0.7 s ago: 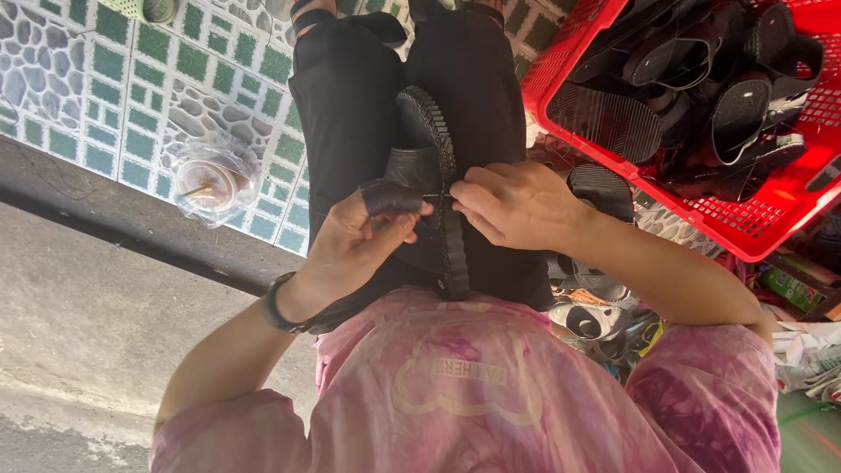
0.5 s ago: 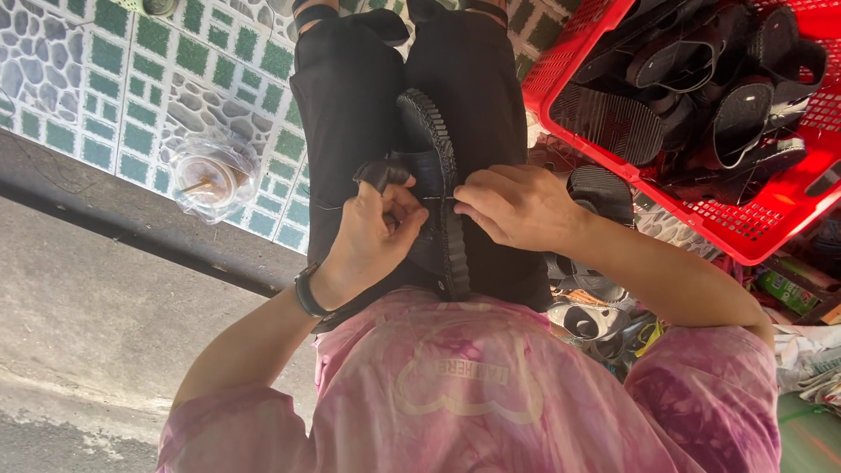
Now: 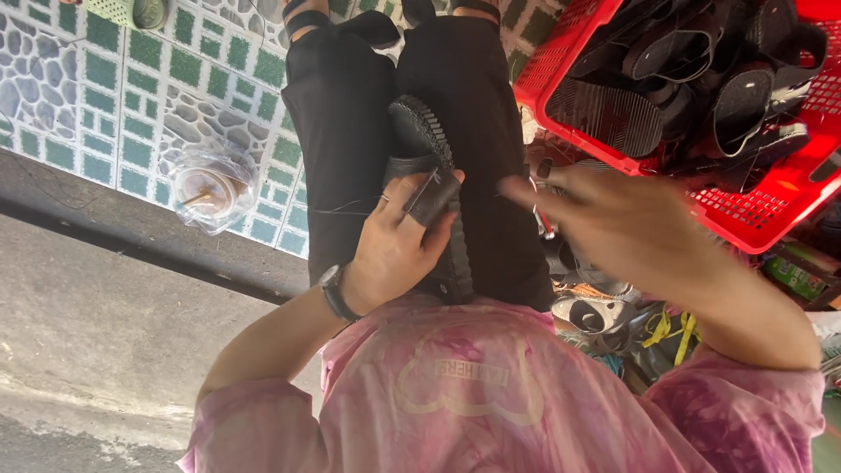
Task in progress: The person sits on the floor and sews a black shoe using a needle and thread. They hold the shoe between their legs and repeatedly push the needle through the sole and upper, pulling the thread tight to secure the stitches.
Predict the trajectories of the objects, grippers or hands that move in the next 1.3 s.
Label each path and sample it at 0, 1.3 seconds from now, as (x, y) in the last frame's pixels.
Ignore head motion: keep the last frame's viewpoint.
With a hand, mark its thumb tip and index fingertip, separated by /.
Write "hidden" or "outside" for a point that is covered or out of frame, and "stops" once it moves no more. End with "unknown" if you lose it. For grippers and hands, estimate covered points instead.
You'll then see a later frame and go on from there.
left hand: (452, 210)/(454, 173) (360, 198)/(348, 162)
right hand: (561, 212)/(510, 195) (535, 166)/(541, 124)

